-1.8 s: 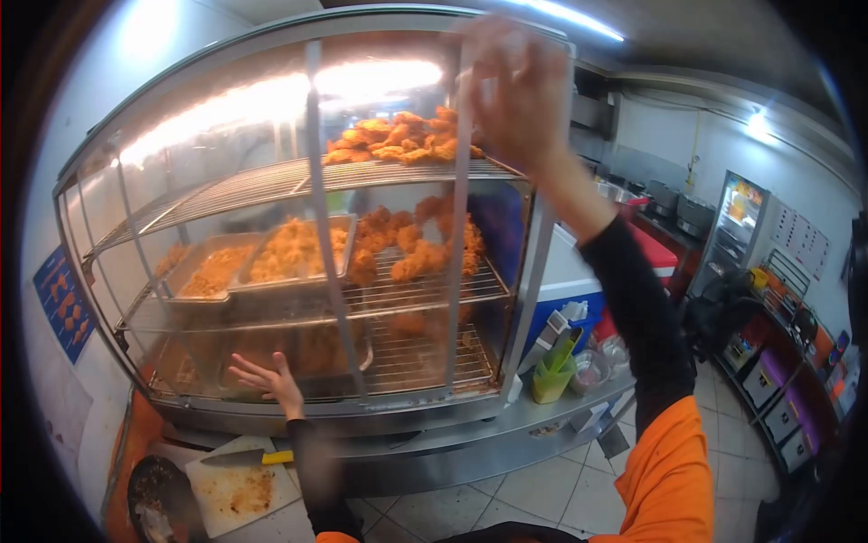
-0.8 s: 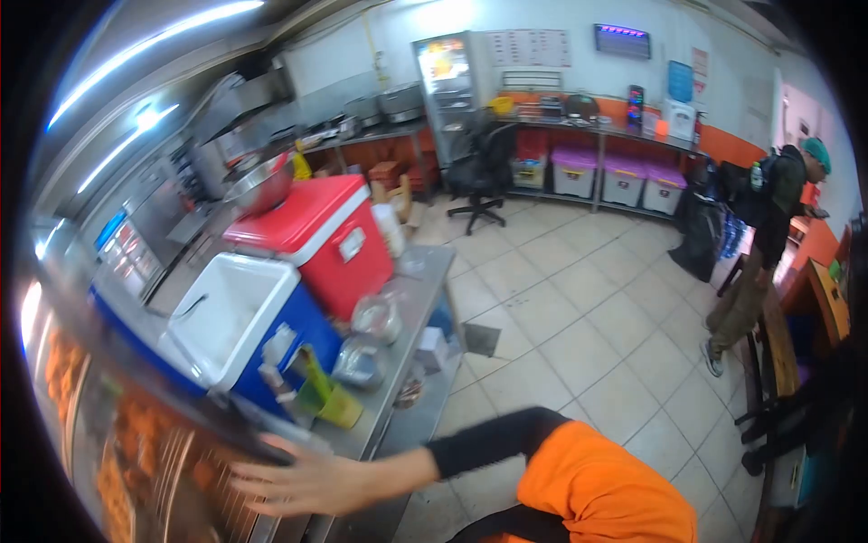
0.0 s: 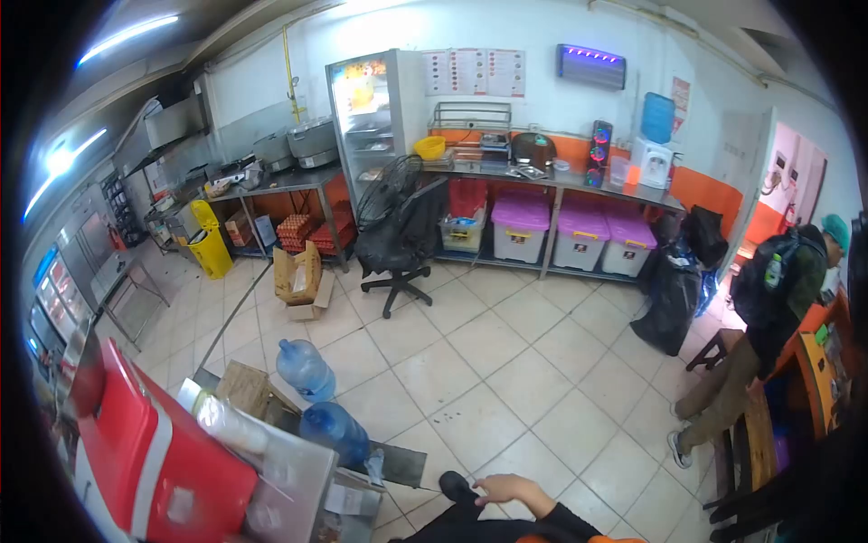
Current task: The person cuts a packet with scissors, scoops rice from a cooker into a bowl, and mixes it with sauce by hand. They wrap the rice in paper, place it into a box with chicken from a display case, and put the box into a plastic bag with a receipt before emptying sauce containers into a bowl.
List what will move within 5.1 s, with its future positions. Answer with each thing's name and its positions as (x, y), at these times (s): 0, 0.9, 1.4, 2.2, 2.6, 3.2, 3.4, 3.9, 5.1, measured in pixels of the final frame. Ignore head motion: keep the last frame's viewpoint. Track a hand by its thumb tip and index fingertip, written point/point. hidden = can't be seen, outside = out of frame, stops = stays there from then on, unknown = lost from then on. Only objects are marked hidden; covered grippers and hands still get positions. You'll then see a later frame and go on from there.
square steel pan with orange sauce specks: hidden (252, 170) (252, 170) (252, 170) (252, 170) (254, 168) (253, 165) (240, 155) (249, 155)
left hand: (406, 529)/(403, 526) (325, 377)/(329, 381) (257, 319)/(257, 324) (217, 285)/(218, 291) (216, 234)/(217, 236) (251, 166)/(251, 168) (251, 162)/(251, 164) (238, 155)/(238, 156) (248, 152)/(246, 155)
right hand: (476, 498)/(473, 485) (369, 284)/(370, 290) (321, 266)/(325, 268) (246, 175)/(246, 171) (256, 162)/(258, 161) (262, 159)/(262, 159) (259, 155)/(259, 155) (261, 155)/(261, 155) (261, 168)/(262, 167)

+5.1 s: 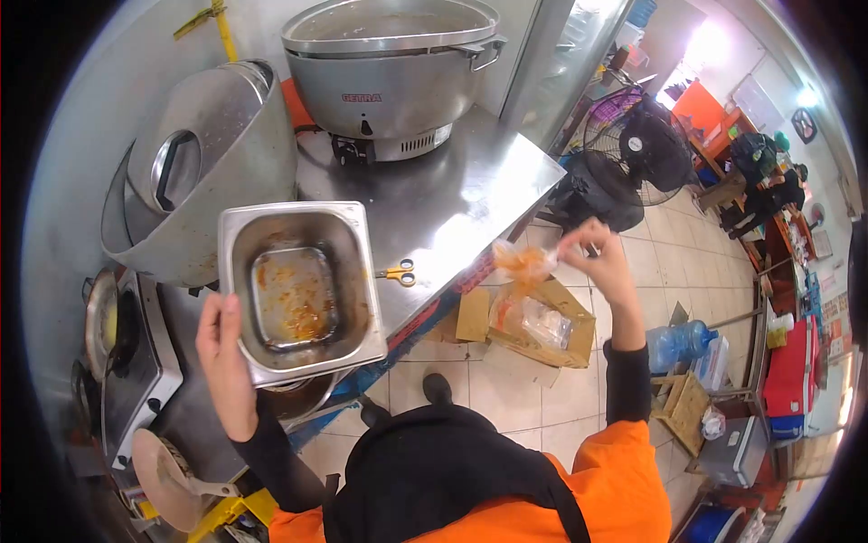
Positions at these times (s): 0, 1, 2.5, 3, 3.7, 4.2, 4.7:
square steel pan with orange sauce specks: (300, 289) (166, 407) (326, 249) (311, 251) (331, 250) (312, 249) (415, 202)
square steel pan with brown sauce: hidden (259, 330) (431, 200) (487, 155) (508, 148) stops
clear plastic bag with brown sauce: hidden hidden hidden (438, 208) (438, 208) (451, 192) (571, 242)
left hand: (229, 295)/(235, 319) (151, 447)/(165, 453) (278, 277)/(289, 296) (262, 284)/(276, 297) (280, 279)/(292, 291) (259, 272)/(270, 285) (358, 209)/(369, 217)
right hand: (558, 256)/(562, 248) (266, 314)/(280, 308) (444, 180)/(455, 166) (500, 149)/(506, 144) (458, 177)/(456, 176) (466, 173)/(466, 170) (594, 246)/(593, 241)

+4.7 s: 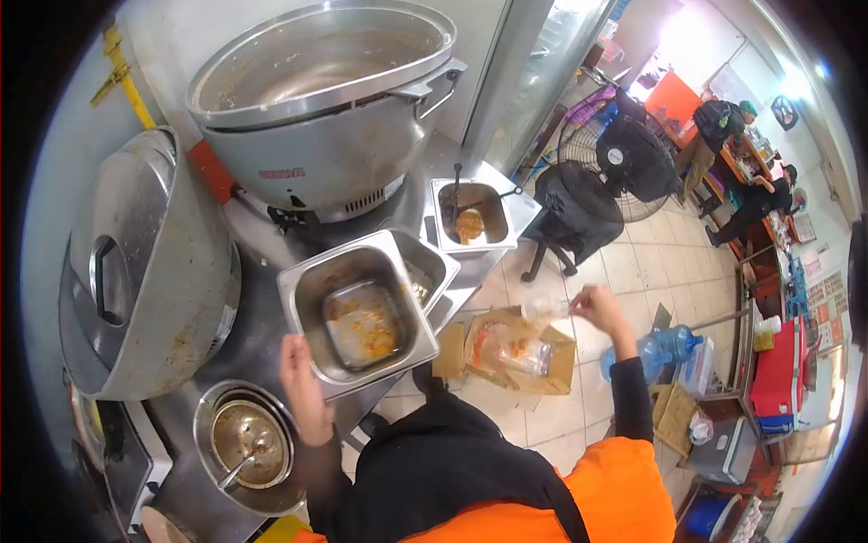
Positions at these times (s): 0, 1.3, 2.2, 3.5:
square steel pan with brown sauce: (472, 216) (394, 265) (349, 307) (384, 286)
stack of round steel bowls with spoon: (250, 444) (250, 444) (253, 445) (256, 426)
left hand: (294, 335)/(308, 341) (242, 485)/(239, 489) (231, 492)/(229, 492) (232, 459)/(219, 441)
right hand: (572, 311)/(571, 304) (410, 242)/(407, 240) (356, 297)/(359, 297) (397, 276)/(395, 271)

